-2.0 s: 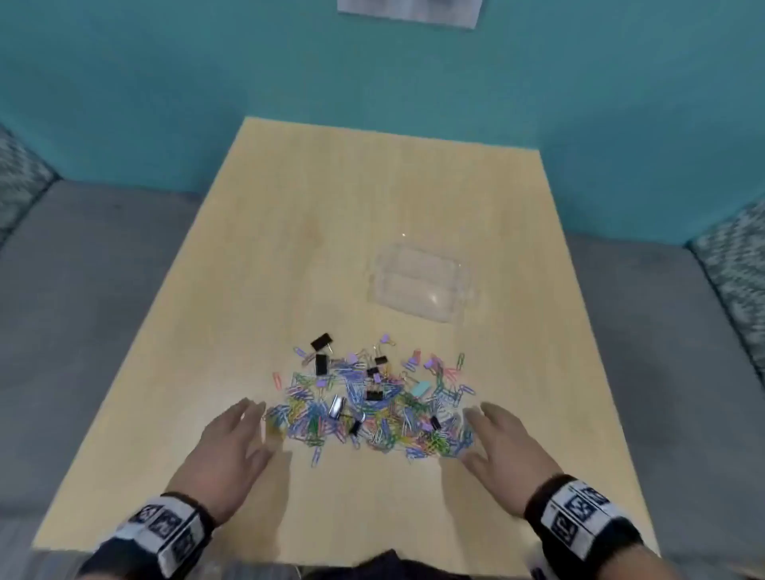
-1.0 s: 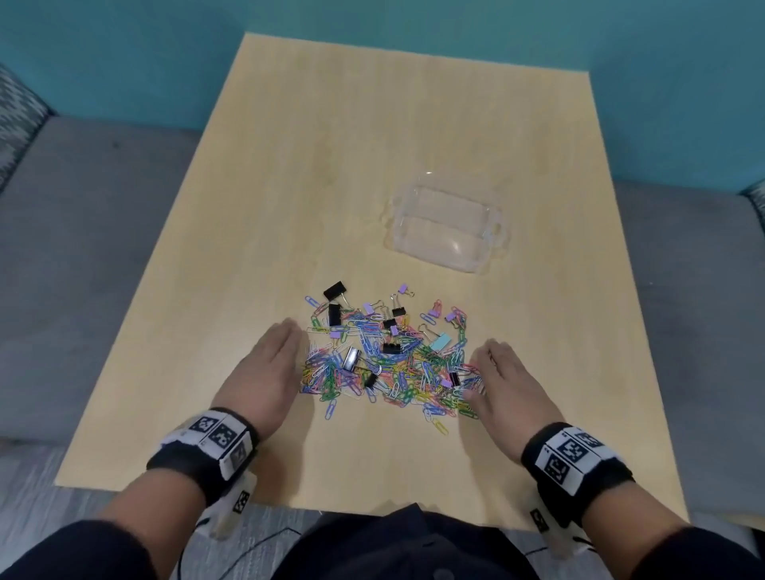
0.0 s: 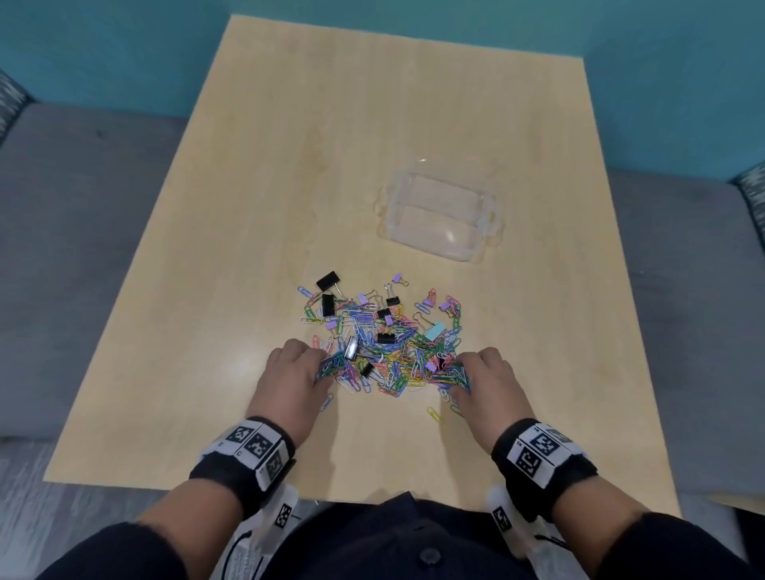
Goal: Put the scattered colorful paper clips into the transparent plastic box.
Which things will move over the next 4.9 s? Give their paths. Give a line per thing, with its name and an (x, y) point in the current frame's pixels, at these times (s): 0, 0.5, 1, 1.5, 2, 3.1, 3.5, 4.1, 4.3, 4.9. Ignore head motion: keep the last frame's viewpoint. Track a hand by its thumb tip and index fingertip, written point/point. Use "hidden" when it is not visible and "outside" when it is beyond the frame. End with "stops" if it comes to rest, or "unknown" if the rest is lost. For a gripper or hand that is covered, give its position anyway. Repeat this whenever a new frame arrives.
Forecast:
small bunch of paper clips: (325, 368) (301, 369) (323, 298) (421, 212) (423, 221) stops
small bunch of blue and green paper clips: (457, 375) (483, 374) (488, 331) (458, 217) (445, 229) stops
pinch of paper clips: hidden hidden hidden hidden hidden hidden hidden hidden (346, 377) (326, 367)
pinch of paper clips: hidden hidden hidden hidden hidden hidden hidden hidden (419, 373) (457, 373)
left hand: (326, 379)/(322, 361) (303, 373)/(307, 371) (330, 287)/(329, 282) (431, 191)/(432, 187) (284, 356)/(286, 350) (330, 425)/(330, 384) (356, 424)/(371, 376) (322, 417)/(348, 388) (319, 414)/(348, 391) (327, 375)/(329, 369)
right hand: (453, 390)/(456, 367) (483, 381)/(479, 377) (489, 323)/(489, 311) (467, 192)/(463, 191) (499, 384)/(498, 376) (451, 433)/(448, 394) (424, 434)/(414, 374) (456, 414)/(426, 391) (456, 416)/(426, 395) (462, 380)/(461, 371)

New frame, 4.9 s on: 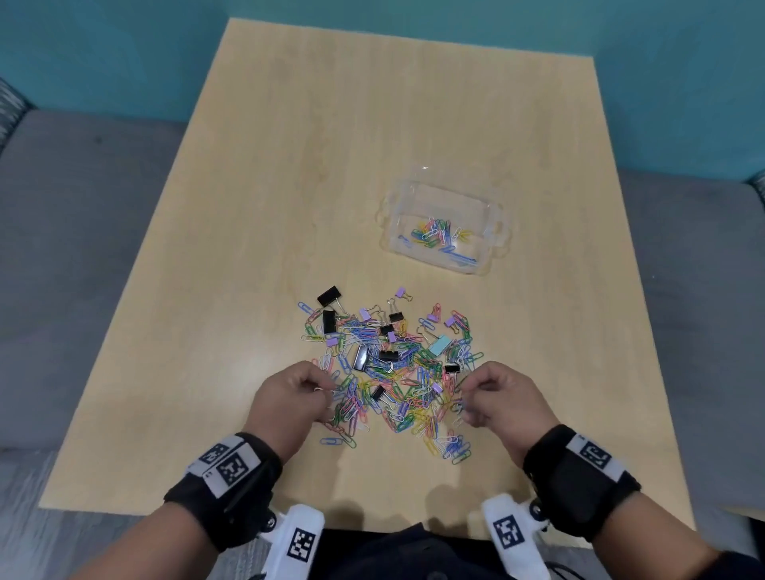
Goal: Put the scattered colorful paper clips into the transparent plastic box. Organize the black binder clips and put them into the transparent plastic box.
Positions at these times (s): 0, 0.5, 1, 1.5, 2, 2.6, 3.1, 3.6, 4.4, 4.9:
pile of colorful paper clips: (392, 377) (392, 377) (392, 377) (392, 359) (390, 370) (391, 373) (390, 372) (383, 368) (380, 365) (377, 366)
pinch of paper clips: (327, 386) (374, 276) (428, 232) (428, 232) hidden hidden hidden hidden hidden hidden
pinch of paper clips: (463, 391) (487, 288) (454, 236) (454, 236) hidden hidden hidden hidden hidden hidden
small purple binder clip: (434, 391) (434, 391) (434, 391) (434, 391) (434, 391) (434, 391) hidden hidden (469, 400) (513, 374)
left hand: (328, 398)/(330, 391) (370, 281)/(370, 270) (369, 224)/(383, 208) (370, 444)/(375, 405) (343, 478)/(342, 427) (343, 502)/(347, 450) (362, 503)/(366, 453) (447, 460)/(441, 420) (439, 450)/(459, 432) (428, 435)/(438, 429)
right hand: (468, 401)/(467, 392) (484, 281)/(492, 270) (502, 247)/(500, 233) (418, 451)/(411, 403) (430, 498)/(422, 437) (444, 490)/(436, 433) (456, 469)/(447, 423) (492, 449)/(472, 405) (494, 496)/(469, 446) (488, 491)/(474, 436)

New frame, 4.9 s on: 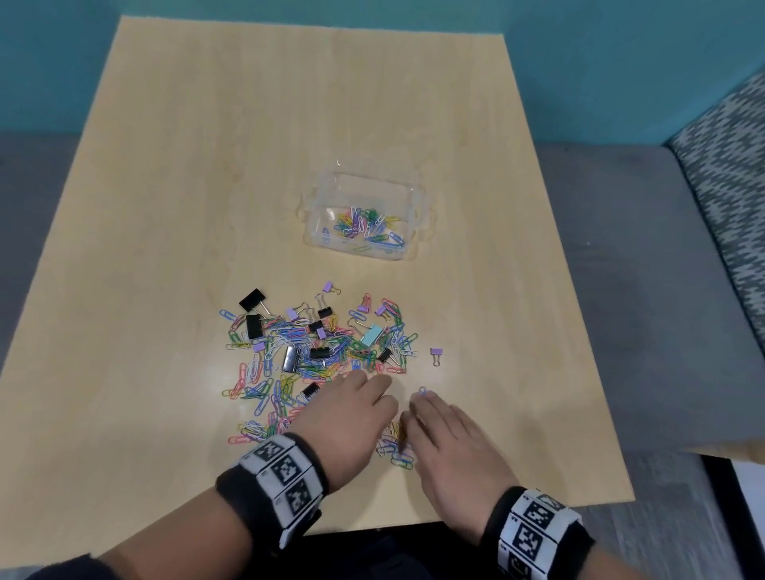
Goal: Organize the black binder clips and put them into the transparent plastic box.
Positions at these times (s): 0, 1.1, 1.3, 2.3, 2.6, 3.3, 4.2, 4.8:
pile of colorful paper clips: (313, 365) (309, 366) (307, 368) (292, 374) (289, 375) (284, 374) (285, 373) (297, 363)
small black binder clip: (384, 355) (384, 355) hidden hidden hidden hidden hidden (408, 321)
left hand: (362, 427)/(374, 419) (366, 427)/(385, 392) (378, 410)/(387, 372) (368, 399)/(371, 364) (364, 396)/(377, 359) (369, 386)/(392, 347) (384, 385)/(388, 351) (406, 364)/(422, 330)
right hand: (429, 473)/(413, 421) (411, 373)/(385, 336) (422, 375)/(406, 347) (429, 436)/(411, 388) (426, 430)/(407, 389) (422, 421)/(406, 370) (426, 386)/(401, 342) (412, 447)/(404, 405)

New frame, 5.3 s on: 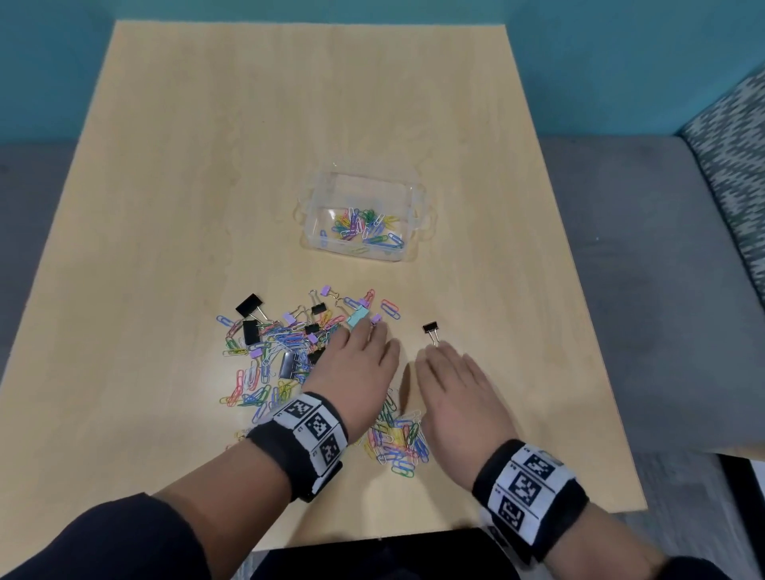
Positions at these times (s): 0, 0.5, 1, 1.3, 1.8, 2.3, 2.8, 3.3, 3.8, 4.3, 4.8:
pile of colorful paper clips: (293, 373) (302, 380) (299, 381) (315, 380) (305, 385) (307, 382) (306, 377) (319, 381) (307, 388) (314, 379) (301, 390)
small black binder clip: hidden (308, 396) (308, 396) (308, 396) (308, 396) (308, 396) (293, 391) (256, 393) (215, 395) (167, 397) (167, 397)
small purple binder clip: (377, 318) (392, 327) (409, 336) (419, 341) stops
left hand: (378, 374)/(389, 339) (405, 414)/(408, 383) (401, 418)/(399, 380) (336, 472)/(340, 434) (307, 492)/(310, 457) (307, 474)/(312, 434) (294, 449)/(300, 420) (275, 440)/(296, 410) (240, 402)/(247, 393) (239, 425)/(257, 389) (262, 433)/(278, 404)
right hand: (436, 413)/(424, 369) (421, 360)/(404, 336) (408, 349)/(391, 313) (397, 422)/(378, 372) (380, 400)/(356, 358) (394, 449)/(375, 406) (377, 463)/(353, 416) (360, 467)/(338, 429) (354, 456)/(334, 419) (282, 459)/(276, 417) (326, 449)/(313, 401)

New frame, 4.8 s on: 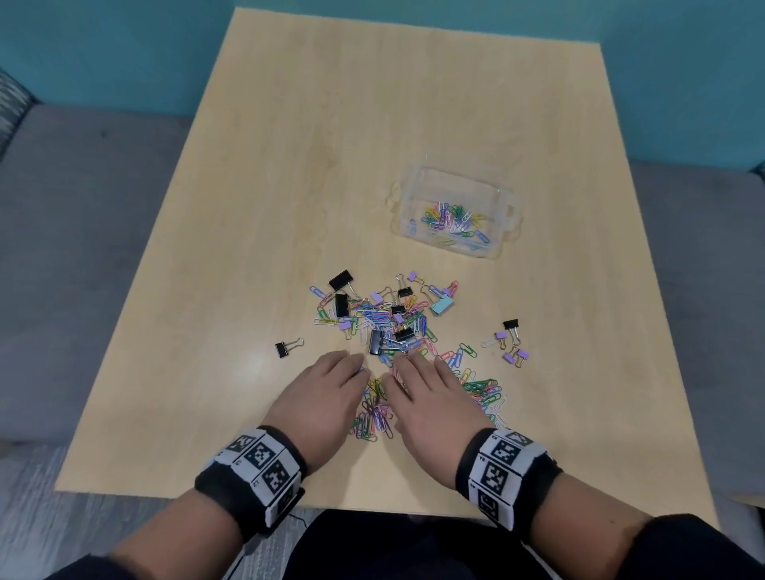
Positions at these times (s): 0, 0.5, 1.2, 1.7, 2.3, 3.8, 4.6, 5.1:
large black binder clip: (342, 305) (342, 305) (342, 305) (342, 305) (335, 297) hidden (294, 295) (294, 295)
small purple binder clip: (344, 325) (333, 337) (314, 334) (299, 332) stops
left hand: (348, 400)/(361, 376) (326, 383)/(337, 369) (323, 353)/(326, 317) (362, 370)/(357, 336) (323, 348)/(327, 329) (313, 307)/(316, 299) (341, 356)/(353, 335) (384, 368)/(368, 351)
right hand: (406, 424)/(396, 377) (441, 428)/(429, 385) (447, 438)/(436, 393) (452, 434)/(439, 395) (467, 428)/(457, 393) (459, 419)/(448, 385) stops

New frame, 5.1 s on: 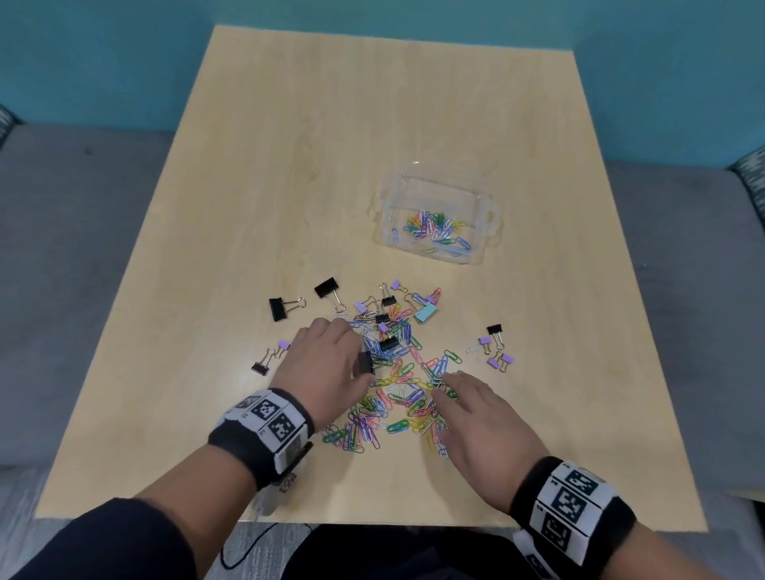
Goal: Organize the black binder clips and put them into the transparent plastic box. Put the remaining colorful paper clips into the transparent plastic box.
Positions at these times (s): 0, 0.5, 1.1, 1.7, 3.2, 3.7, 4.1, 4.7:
pile of colorful paper clips: (388, 389) (375, 389) (383, 385) (387, 385) (368, 397) (369, 410) (367, 412) (377, 403)
large shiny black binder clip: (365, 362) (284, 327) stops
medium black binder clip: (388, 343) (388, 343) (388, 343) (385, 336) (362, 348) (363, 346) (366, 328) hidden
left hand: (369, 378)/(353, 361) (335, 386)/(323, 350) (377, 379)/(361, 336) (380, 380)/(367, 341) (348, 364)/(341, 357) (345, 381)/(360, 353) (363, 363)/(358, 351) (343, 358)/(343, 341)
right hand: (446, 431)/(438, 397) (416, 431)/(404, 388) (409, 411)/(411, 365) (417, 380)/(402, 331) (402, 391)/(383, 352) (395, 384)/(377, 353) (396, 394)/(382, 365) (414, 367)/(394, 315)

